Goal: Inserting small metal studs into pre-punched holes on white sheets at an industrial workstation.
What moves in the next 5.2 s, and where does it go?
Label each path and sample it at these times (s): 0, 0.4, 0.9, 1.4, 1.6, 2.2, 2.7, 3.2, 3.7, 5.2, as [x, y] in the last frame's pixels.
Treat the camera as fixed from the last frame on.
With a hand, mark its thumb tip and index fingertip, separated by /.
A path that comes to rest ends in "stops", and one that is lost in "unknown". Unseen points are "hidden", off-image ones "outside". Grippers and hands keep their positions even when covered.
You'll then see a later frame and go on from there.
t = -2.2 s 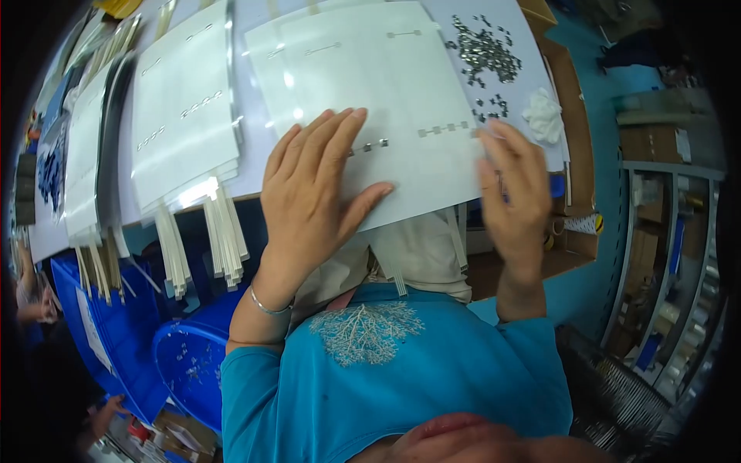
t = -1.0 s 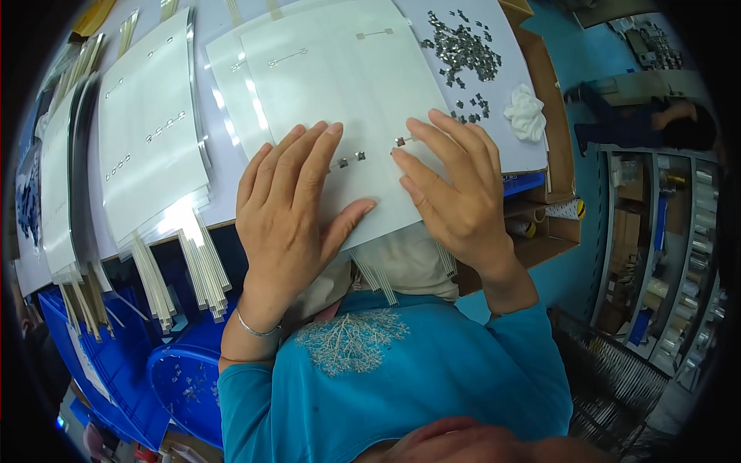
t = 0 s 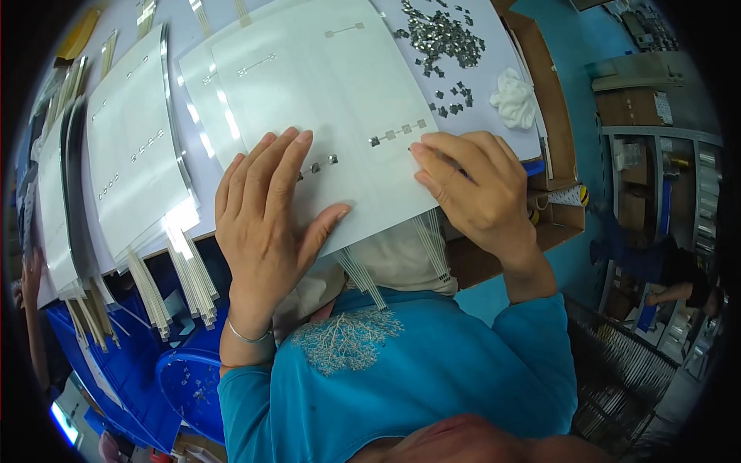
white plastic sheet with ribbon tails: [317, 119] [319, 121] [319, 122] [315, 123] [314, 118] [302, 128] [308, 125] [301, 116] [305, 119] [320, 127]
small metal stud: [410, 148] [391, 133] [385, 142] stops
left hand: [344, 203]/[306, 132] [348, 205]/[310, 130] [347, 203]/[311, 128] [342, 208]/[302, 129] [384, 207]/[367, 130] [312, 224]/[306, 169] [315, 223]/[304, 181] [308, 203]/[294, 181] [314, 191]/[295, 178] [344, 212]/[356, 157]
right hand: [426, 174]/[421, 148] [411, 161]/[404, 128] [419, 158]/[416, 131] [406, 174]/[406, 149] [406, 164]/[404, 139] [401, 162]/[399, 138] [422, 148]/[413, 132] [423, 135]/[412, 118] [428, 129]/[417, 112] [478, 130]/[485, 109]

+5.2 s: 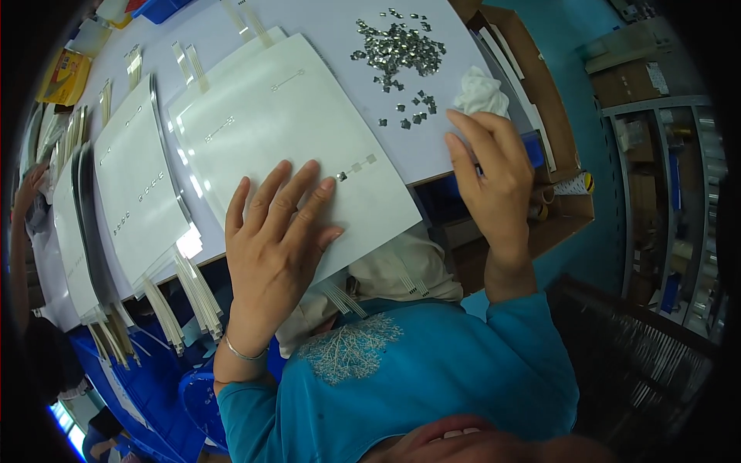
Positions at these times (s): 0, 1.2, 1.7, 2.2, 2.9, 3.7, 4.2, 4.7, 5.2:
white plastic sheet with ribbon tails: [295, 156] [290, 165] [288, 164] [285, 163] [288, 162] [291, 161] [290, 160] [292, 166] [315, 212]
small metal stud: hidden [440, 135] [352, 172] [365, 199] [384, 237] stops
small metal stud: hidden hidden hidden hidden [421, 138] [374, 163] [370, 163] [403, 228] [403, 228]
small metal stud: hidden hidden hidden hidden hidden hidden hidden [443, 127] [315, 137]
right hand: [447, 136]/[450, 113] [451, 156]/[447, 134] [372, 196]/[360, 171] [450, 143]/[451, 123] [438, 160]/[429, 134] [445, 150]/[440, 132] [446, 141]/[442, 122] [457, 145]/[452, 125] [347, 151]/[325, 131]

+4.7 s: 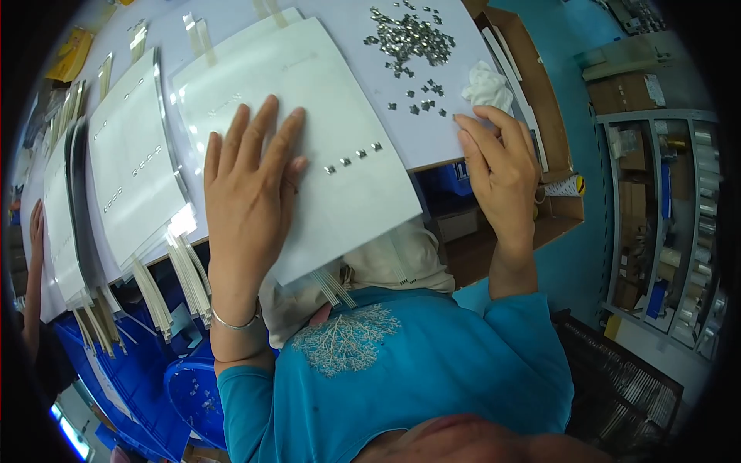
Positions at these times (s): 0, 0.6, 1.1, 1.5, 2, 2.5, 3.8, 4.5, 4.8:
white plastic sheet with ribbon tails: [299, 145] [322, 191] [320, 190] [321, 186] [322, 183] [322, 185] [323, 184] [326, 190] [322, 191]
small metal stud: [453, 117] [325, 116] [318, 115] stops
small metal stud: hidden hidden hidden hidden [454, 112] [393, 106] hidden hidden hidden
small metal stud: hidden hidden hidden hidden hidden hidden [446, 113] [271, 140] [262, 143]
left hand: [289, 158]/[298, 111] [323, 198]/[325, 146] [328, 197]/[318, 143] [337, 180]/[316, 116] [332, 168]/[316, 117] [331, 167]/[317, 111] [349, 151]/[348, 103] [292, 191]/[255, 179] [295, 191]/[255, 180]
right hand: [464, 136]/[461, 116] [356, 133]/[337, 111] [356, 129]/[338, 110] [446, 131]/[441, 113] [459, 130]/[459, 114] [417, 124]/[407, 102] [456, 126]/[455, 110] [323, 161]/[289, 135] [303, 162]/[278, 142]

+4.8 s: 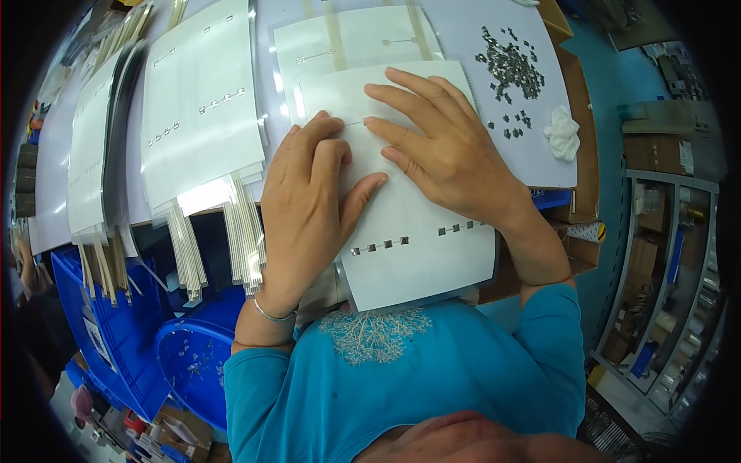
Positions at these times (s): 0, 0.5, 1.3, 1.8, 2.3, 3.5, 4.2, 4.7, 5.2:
small metal stud: hidden hidden hidden hidden hidden [513, 139] [339, 123] stops
small metal stud: hidden hidden [485, 122] [491, 125] hidden [518, 165] stops
left hand: [375, 176]/[341, 154] [371, 167]/[342, 131] [359, 161]/[356, 117] [348, 165]/[348, 125] [346, 177]/[341, 141] [351, 176]/[342, 140] [363, 181]/[345, 147] [366, 180]/[341, 143] [348, 159]/[333, 120]
right hand: [390, 151]/[373, 124] [401, 157]/[389, 129] [499, 143]/[499, 124] [499, 147]/[496, 128] [499, 164]/[499, 142] [535, 170]/[517, 138] [380, 148]/[346, 122] [448, 134]/[419, 108] [506, 234]/[503, 228]

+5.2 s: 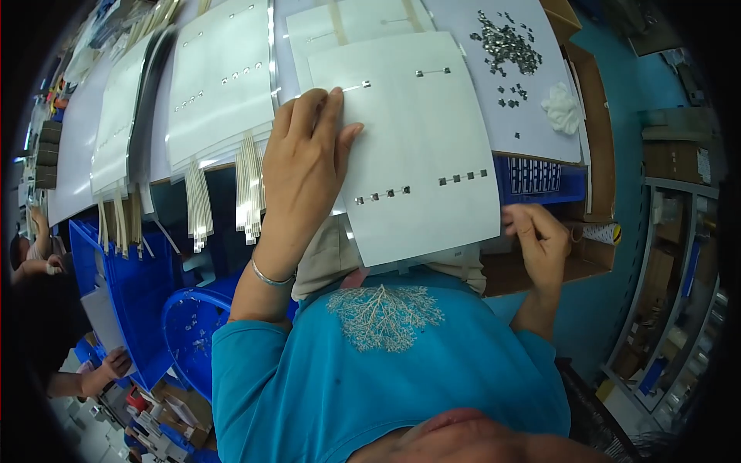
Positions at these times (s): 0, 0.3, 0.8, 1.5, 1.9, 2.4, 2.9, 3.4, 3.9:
white plastic sheet with ribbon tails: [405, 141] [403, 143] [387, 129] [215, 67] stops
white plastic sheet with ribbon tails: [359, 25] [359, 25] [359, 25] [359, 25] [359, 25] [359, 25] [394, 72] [398, 78] [399, 80]
small metal stud: [516, 135] [516, 135] [516, 135] [516, 135] [516, 135] [516, 135] [518, 134] [492, 117] [347, 114]
left hand: [353, 126]/[339, 91] [344, 166]/[340, 132] [301, 224]/[257, 170] [160, 134]/[146, 115] [163, 141]/[150, 124] [335, 199]/[332, 142] [385, 187]/[421, 122] [385, 182]/[370, 107] [368, 162]/[331, 93]
right hand: [510, 210]/[507, 205] [494, 224]/[493, 236] [494, 240]/[485, 242] [484, 214]/[477, 207] [499, 196]/[499, 184] [567, 146]/[573, 133] [520, 153]/[523, 134] [500, 145]/[496, 120] [381, 140]/[360, 113]

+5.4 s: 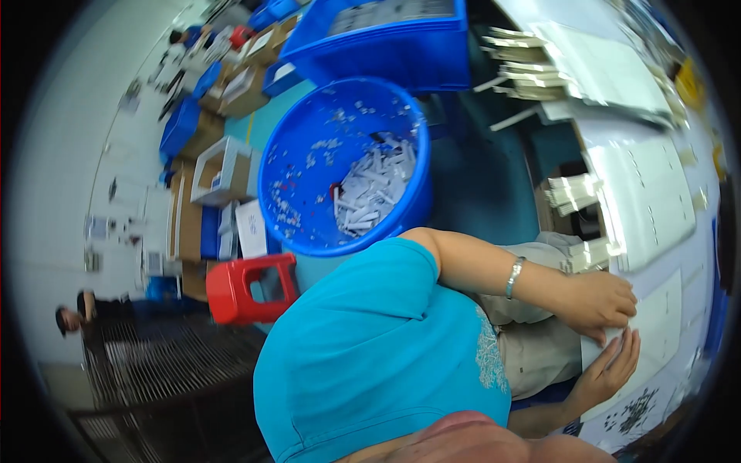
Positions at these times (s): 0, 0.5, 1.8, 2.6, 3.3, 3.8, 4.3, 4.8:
white plastic sheet with ribbon tails: [640, 341] [654, 324] [650, 326] [636, 331] [633, 339] [636, 338] [635, 342] [638, 347]
left hand: [595, 344]/[619, 322] [614, 338]/[621, 310] [611, 336]/[622, 312] [595, 331]/[621, 303] [592, 330]/[631, 305] [595, 329]/[623, 315] [592, 340]/[620, 328] [588, 167]/[579, 179]
right hand: [618, 342]/[627, 329] [631, 322]/[641, 311] [628, 324]/[639, 313] [613, 329]/[626, 320] [606, 334]/[621, 321] [596, 346]/[601, 340] [526, 357]/[532, 349] [643, 266]/[656, 261]

